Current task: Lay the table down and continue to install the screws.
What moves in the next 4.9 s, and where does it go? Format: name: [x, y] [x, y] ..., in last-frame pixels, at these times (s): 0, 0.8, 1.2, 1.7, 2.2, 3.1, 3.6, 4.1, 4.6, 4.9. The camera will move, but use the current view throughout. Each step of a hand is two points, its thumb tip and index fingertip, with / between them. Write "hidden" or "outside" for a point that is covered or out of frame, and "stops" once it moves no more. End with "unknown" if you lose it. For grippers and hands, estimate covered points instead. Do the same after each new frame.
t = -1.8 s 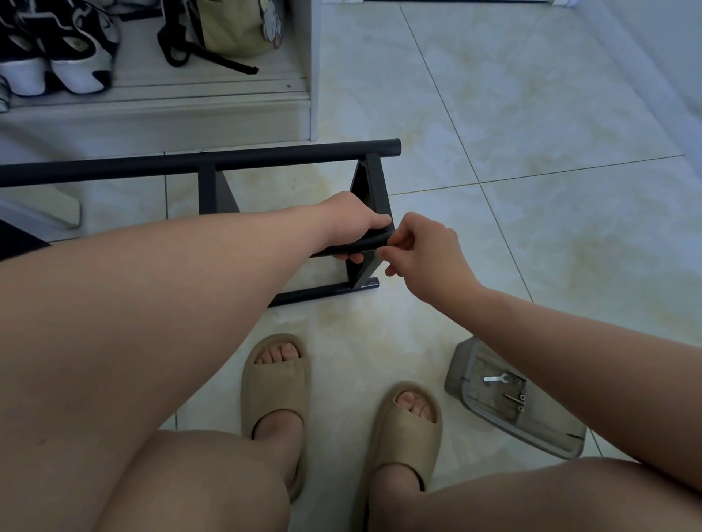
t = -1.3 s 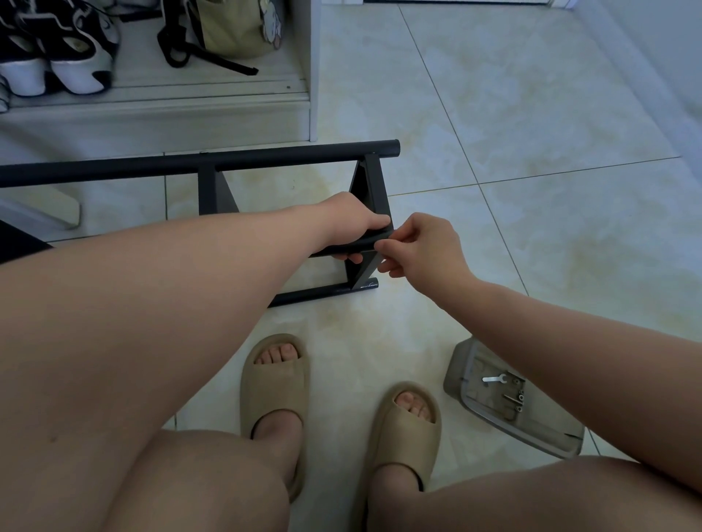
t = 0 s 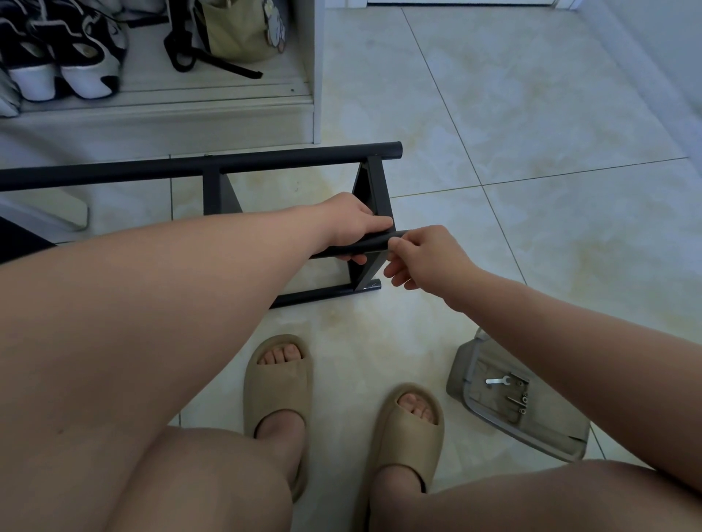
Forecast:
right hand: [394, 241]/[392, 261] [388, 241]/[399, 259] [385, 244]/[395, 233] [390, 244]/[402, 237] [389, 247]/[402, 236] [389, 246]/[400, 230] [390, 245]/[402, 230] [389, 244]/[402, 231] [389, 245]/[402, 235] [389, 248]/[402, 242]

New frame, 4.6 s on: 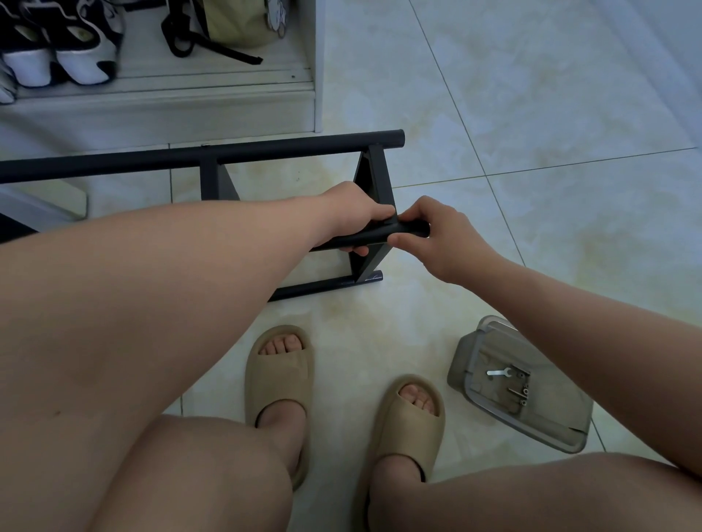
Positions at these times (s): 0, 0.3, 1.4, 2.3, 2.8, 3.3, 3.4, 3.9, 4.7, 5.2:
black three-tier table: [218, 192] [218, 192] [216, 193] [219, 200] [234, 236] stops
small metal nut: hidden hidden hidden hidden hidden hidden hidden hidden [520, 333] [431, 227]
left hand: [391, 211]/[377, 230] [390, 211]/[376, 231] [392, 208]/[377, 226] [391, 209]/[374, 226] [488, 269]/[479, 266] [471, 394]/[475, 378] [472, 400]/[468, 381] [474, 402]/[467, 384] [507, 316]/[497, 310] [390, 193]/[419, 238]
right hand: [391, 235]/[404, 225] [392, 238]/[405, 232] [391, 229]/[393, 249] [394, 233]/[412, 229] [529, 335]/[527, 291] [531, 392]/[527, 388] [528, 393]/[525, 390] [532, 381]/[525, 378] [524, 342]/[517, 338] [432, 222]/[435, 223]

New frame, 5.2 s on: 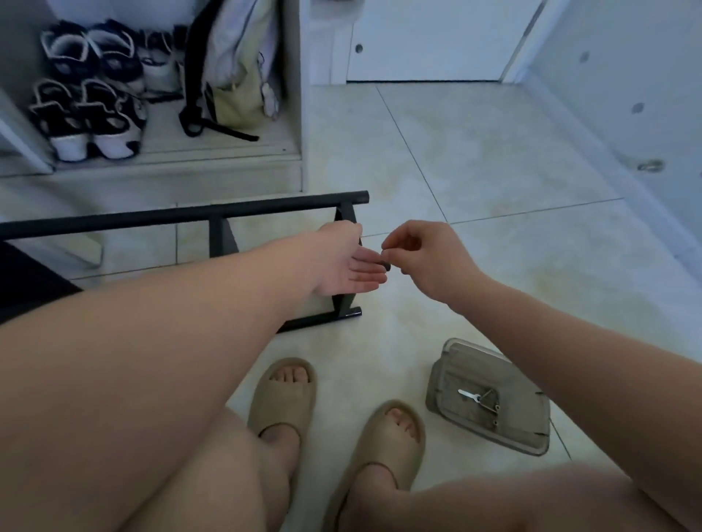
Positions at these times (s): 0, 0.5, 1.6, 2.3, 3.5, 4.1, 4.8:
black three-tier table: [223, 243] [226, 241] [234, 325] [228, 375] [228, 384] stops
left hand: [355, 234]/[380, 267] [294, 244]/[317, 245] [297, 393]/[307, 394] [288, 472]/[288, 474] [332, 499]/[342, 492] [342, 503]/[347, 516] [331, 530]/outside
right hand: [384, 253]/[385, 252] [362, 263]/[362, 250] [368, 417]/[390, 414] outside/[384, 503] outside/[383, 411] outside/[382, 415] outside/[381, 418]

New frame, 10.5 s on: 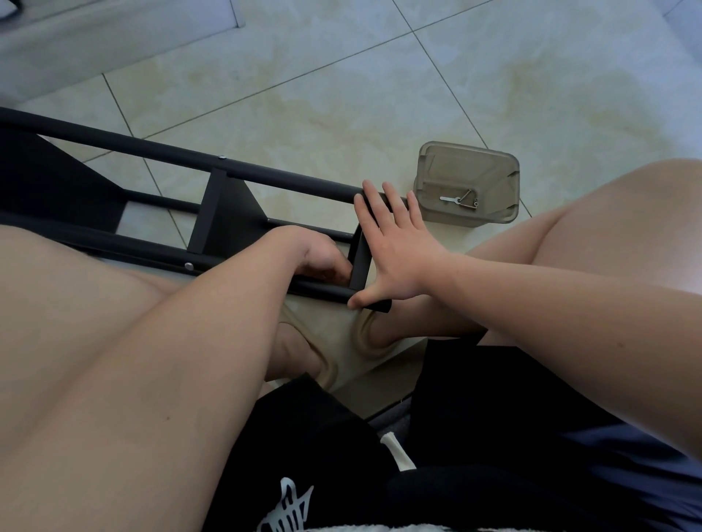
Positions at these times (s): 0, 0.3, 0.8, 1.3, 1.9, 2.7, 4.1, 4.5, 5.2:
left hand: [346, 284]/[344, 289] [346, 285]/[349, 294] [346, 285]/[350, 294] [344, 285]/[352, 291] [348, 285]/[352, 293] [339, 283]/[353, 283] [347, 284]/[350, 291] [341, 285]/[351, 286] [342, 283]/[356, 281]

